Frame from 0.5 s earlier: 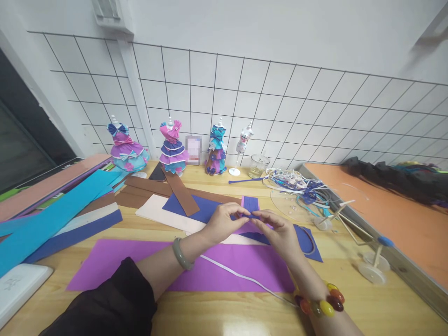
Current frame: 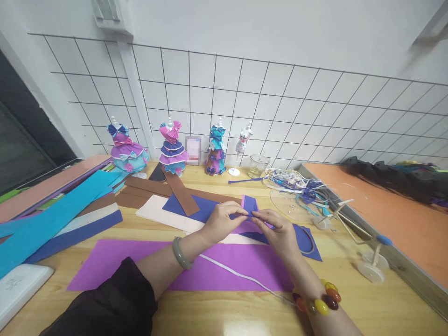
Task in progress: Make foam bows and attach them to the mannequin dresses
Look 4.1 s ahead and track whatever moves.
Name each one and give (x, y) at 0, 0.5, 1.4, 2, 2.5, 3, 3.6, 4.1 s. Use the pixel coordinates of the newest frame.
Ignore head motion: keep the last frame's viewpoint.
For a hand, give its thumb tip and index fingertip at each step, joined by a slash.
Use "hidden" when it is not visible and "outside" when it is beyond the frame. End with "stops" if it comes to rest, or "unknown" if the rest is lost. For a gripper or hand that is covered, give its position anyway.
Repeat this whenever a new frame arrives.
layered navy and purple foam strips: (249, 214) (249, 215) (248, 215) (249, 215) (248, 214) (240, 215) stops
left hand: (247, 217)/(250, 217) (247, 219)/(250, 215) (246, 217)/(249, 214) (247, 218)/(251, 214) (247, 217)/(250, 218) (245, 208)/(240, 195) (244, 210)/(241, 197) (242, 209)/(240, 195)
right hand: (255, 221)/(251, 215) (255, 221)/(250, 218) (256, 220)/(252, 217) (255, 221)/(251, 218) (253, 221)/(251, 215) (251, 225)/(246, 222) stops

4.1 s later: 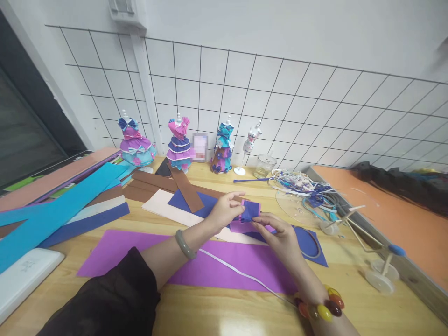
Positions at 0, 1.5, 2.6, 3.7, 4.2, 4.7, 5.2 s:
layered navy and purple foam strips: (249, 215) (256, 213) stops
left hand: (248, 208)/(246, 194) (254, 216)/(255, 216) (258, 219)/(255, 215) (254, 217)/(255, 214) stops
right hand: (257, 224)/(253, 222) (261, 221)/(258, 216) (262, 220)/(263, 214) (260, 221)/(257, 215) stops

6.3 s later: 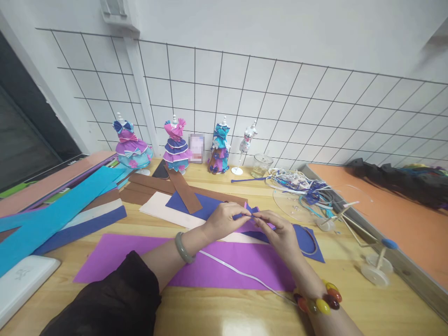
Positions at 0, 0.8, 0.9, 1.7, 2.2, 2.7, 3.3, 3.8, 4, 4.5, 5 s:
right hand: (257, 221)/(252, 217) (259, 219)/(258, 215) (260, 219)/(258, 215) (259, 218)/(261, 212) (257, 222)/(259, 212) (257, 221)/(255, 217) (258, 221)/(252, 213) (258, 222)/(251, 217) (258, 221)/(252, 216) (261, 218)/(257, 215) (260, 220)/(257, 217)

